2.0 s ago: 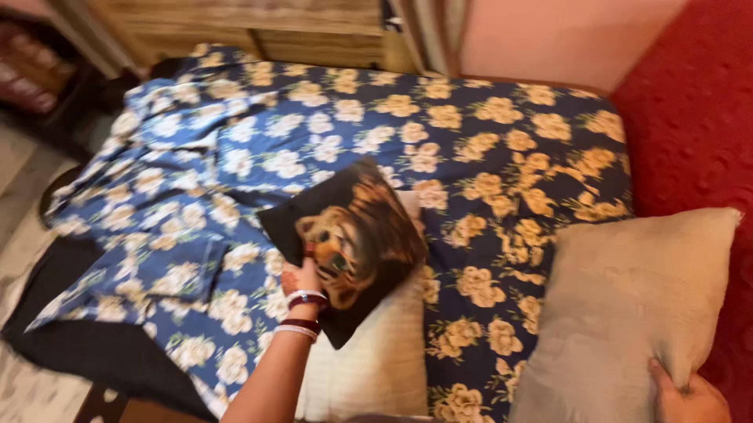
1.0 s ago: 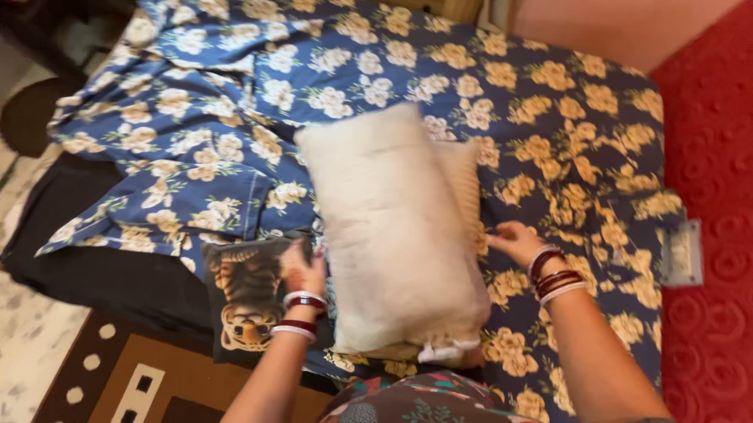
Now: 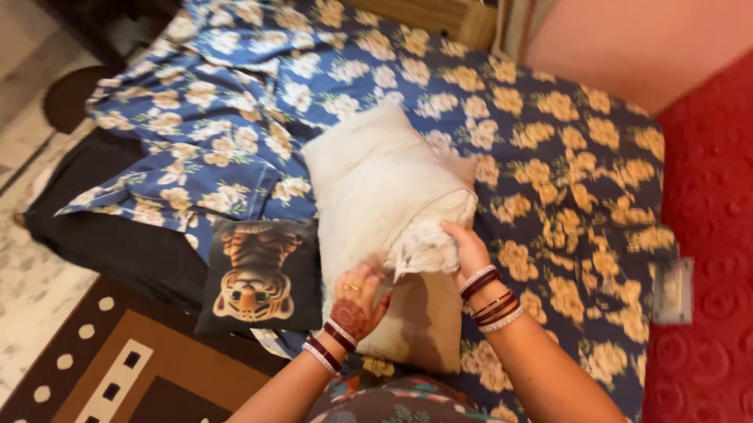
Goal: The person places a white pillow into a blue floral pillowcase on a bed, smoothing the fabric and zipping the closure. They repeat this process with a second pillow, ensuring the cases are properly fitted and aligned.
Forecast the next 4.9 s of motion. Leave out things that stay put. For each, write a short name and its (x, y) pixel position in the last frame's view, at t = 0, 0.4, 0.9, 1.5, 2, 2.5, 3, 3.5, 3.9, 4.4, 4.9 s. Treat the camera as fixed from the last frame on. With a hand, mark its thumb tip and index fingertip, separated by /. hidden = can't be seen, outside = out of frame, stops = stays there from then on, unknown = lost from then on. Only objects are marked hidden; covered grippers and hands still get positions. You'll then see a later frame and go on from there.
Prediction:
plain white pillow: (382, 206) (384, 203) (491, 260) (570, 346) (523, 304) (462, 270) (466, 327) (479, 342) (493, 344) (479, 355) (449, 332)
left hand: (387, 293)/(381, 275) (364, 235)/(360, 237) (423, 193)/(424, 183) (548, 322)/(547, 292) (503, 205)/(503, 199) (456, 160)/(451, 160) (474, 196)/(465, 171) (525, 151)/(546, 144) (515, 153)/(530, 146) (488, 154)/(496, 146) (418, 149)/(421, 147)
right hand: (446, 224)/(435, 224) (455, 154)/(435, 142) (546, 82)/(544, 73) (559, 297)/(581, 209) (626, 259)/(626, 235) (527, 236)/(526, 208) (546, 297)/(523, 289) (508, 294)/(504, 244) (451, 261)/(455, 244) (501, 307)/(499, 232) (525, 229)/(496, 192)

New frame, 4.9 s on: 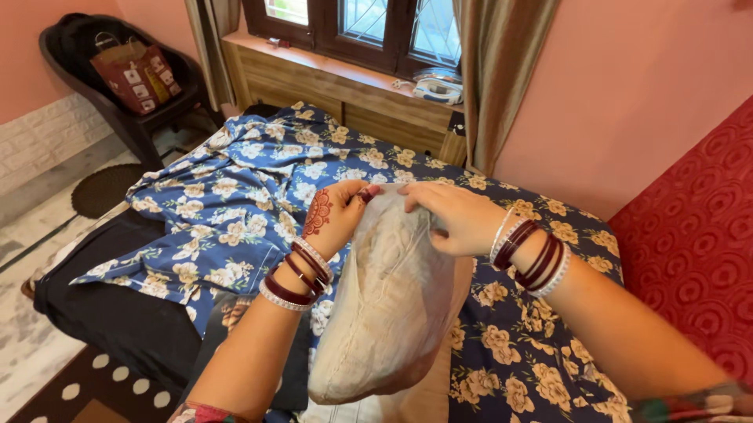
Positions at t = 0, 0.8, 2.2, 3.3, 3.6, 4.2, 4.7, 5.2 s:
plain white pillow: (388, 303) (378, 303) (379, 282) (382, 326) stops
blue floral pillowcase: hidden hidden (534, 331) (582, 321) (525, 294) (324, 229) (205, 279) (229, 298)
left hand: (372, 191)/(376, 194) (397, 223)/(388, 214) (451, 330)/(449, 318) (574, 301)/(574, 270) (474, 225)/(468, 211) (134, 225)/(143, 206) outside (54, 242)/(64, 237)
right hand: (433, 236)/(413, 211) (410, 193)/(411, 191) (532, 397)/(539, 396) (611, 267)/(604, 264) (621, 253)/(623, 239) (400, 200)/(413, 199) (268, 234)/(282, 227) (292, 205)/(303, 204)

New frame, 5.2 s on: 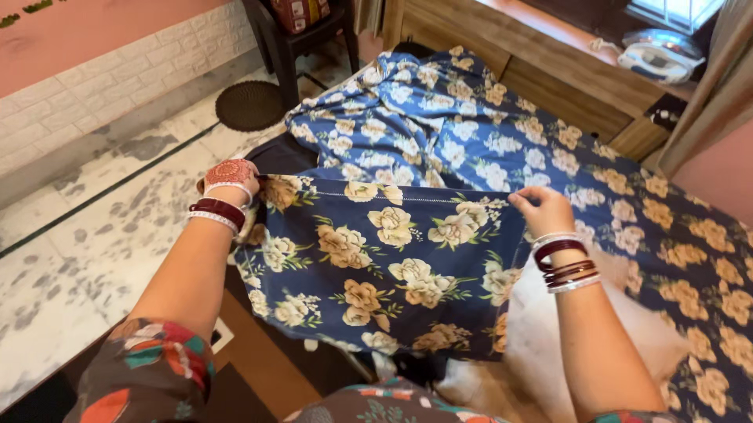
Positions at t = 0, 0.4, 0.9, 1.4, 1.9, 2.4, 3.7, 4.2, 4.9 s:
plain white pillow: (600, 335) (600, 335) (600, 335) (528, 299) (519, 293) (622, 209) (474, 227) (529, 286) (512, 273)
blue floral pillowcase: (382, 264) (404, 159) (331, 200) stops
left hand: (250, 181)/(256, 176) (267, 78)/(265, 67) (235, 166)/(214, 168) (404, 215)/(399, 205) (440, 232)/(438, 222) (477, 274)/(477, 285) (429, 220)/(418, 232) (483, 279)/(485, 282) (394, 232)/(387, 223)
right hand: (511, 197)/(519, 196) (535, 115)/(541, 115) (409, 253)/(409, 251) (495, 237)/(508, 225) (517, 251)/(532, 258) (548, 230)/(545, 216) (523, 234)/(528, 241) (579, 254)/(596, 253) (532, 235)/(535, 234)

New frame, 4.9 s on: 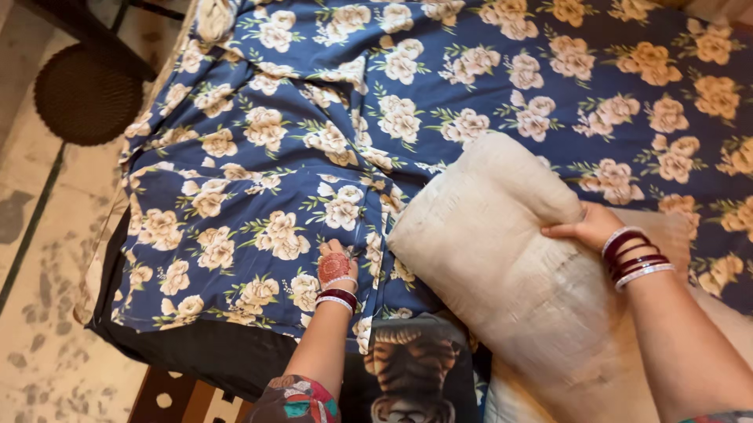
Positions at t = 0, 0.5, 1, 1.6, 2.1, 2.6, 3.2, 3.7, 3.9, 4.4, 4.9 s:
plain white pillow: (524, 270) (514, 271) (474, 282) (441, 313) (461, 314) (481, 328) (479, 307) (468, 298) (470, 297) (403, 384) (380, 409)
blue floral pillowcase: (253, 247) (254, 244) (246, 240) (221, 236) (217, 245) (217, 240) (247, 241) (257, 242) (258, 241) (237, 202) (319, 155)
left hand: (352, 258)/(337, 248) (353, 264)/(336, 248) (327, 249)/(320, 251) (316, 208)/(313, 188) (325, 201)/(327, 197) (348, 203)/(346, 198) (369, 226)/(369, 217) (325, 285)/(304, 271) (309, 299)/(278, 313) (326, 218)/(257, 185) (334, 217)/(320, 194)
right hand: (546, 235)/(549, 216) (550, 243)/(549, 220) (498, 248)/(494, 224) (451, 285)/(443, 255) (380, 271)/(391, 198) (380, 280)/(343, 244) (381, 253)/(374, 232) (443, 365)/(416, 331) (439, 326)/(416, 303) (427, 340)/(430, 310) (351, 333)/(382, 252)

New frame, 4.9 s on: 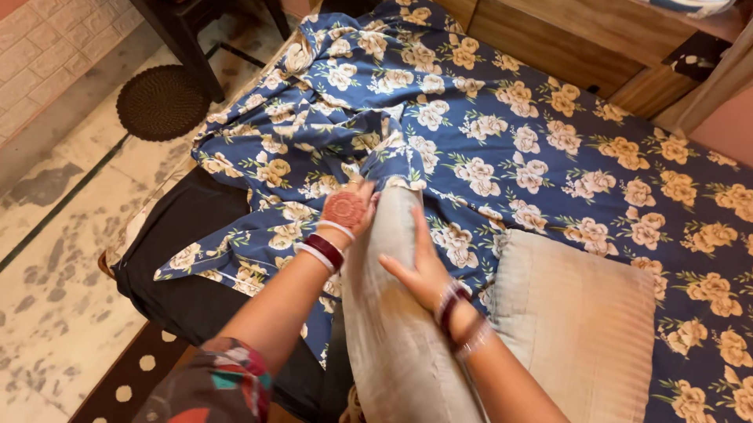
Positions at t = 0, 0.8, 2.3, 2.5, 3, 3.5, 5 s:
plain white pillow: (400, 317) (367, 330) (343, 333) (394, 332) (384, 385) (380, 357) (457, 380)
blue floral pillowcase: (371, 159) (361, 176) (303, 198) (337, 172) (346, 191) (348, 180) (421, 243)
left hand: (377, 197)/(369, 181) (367, 245)/(360, 248) (290, 345)/(279, 318) (328, 358)/(309, 331) (362, 243)/(352, 214) (355, 224)/(361, 205) (449, 333)/(462, 319)
right hand: (386, 262)/(417, 209) (353, 241)/(354, 211) (380, 268)/(381, 257) (403, 273)/(420, 238) (351, 326)/(361, 252) (351, 308)/(350, 264) (504, 338)/(492, 327)

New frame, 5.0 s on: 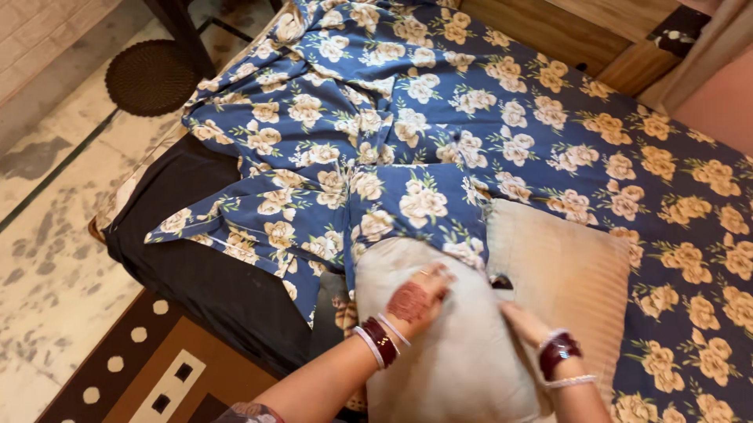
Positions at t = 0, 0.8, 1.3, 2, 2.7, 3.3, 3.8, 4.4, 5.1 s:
plain white pillow: (447, 341) (503, 315) (490, 304) (424, 304) (401, 338) (347, 308) (343, 291) (373, 248) (315, 280)
blue floral pillowcase: (414, 209) (477, 161) (537, 197) (420, 208) (422, 195) (391, 166) (369, 171) (358, 157) (296, 187)
left hand: (441, 292)/(453, 279) (474, 245)/(469, 246) (528, 359)/(516, 353) (360, 327)/(353, 328) (441, 263)/(451, 239) (396, 238)/(399, 234) (372, 269)/(371, 270) (320, 293)/(331, 289) (269, 300)/(261, 264)
right hand: (494, 303)/(483, 294) (466, 284)/(493, 245) (486, 269)/(504, 245) (490, 329)/(508, 317) (375, 327)/(441, 270) (328, 311)/(362, 271) (337, 295)/(351, 271) (354, 236)/(371, 221) (368, 298)/(403, 297)

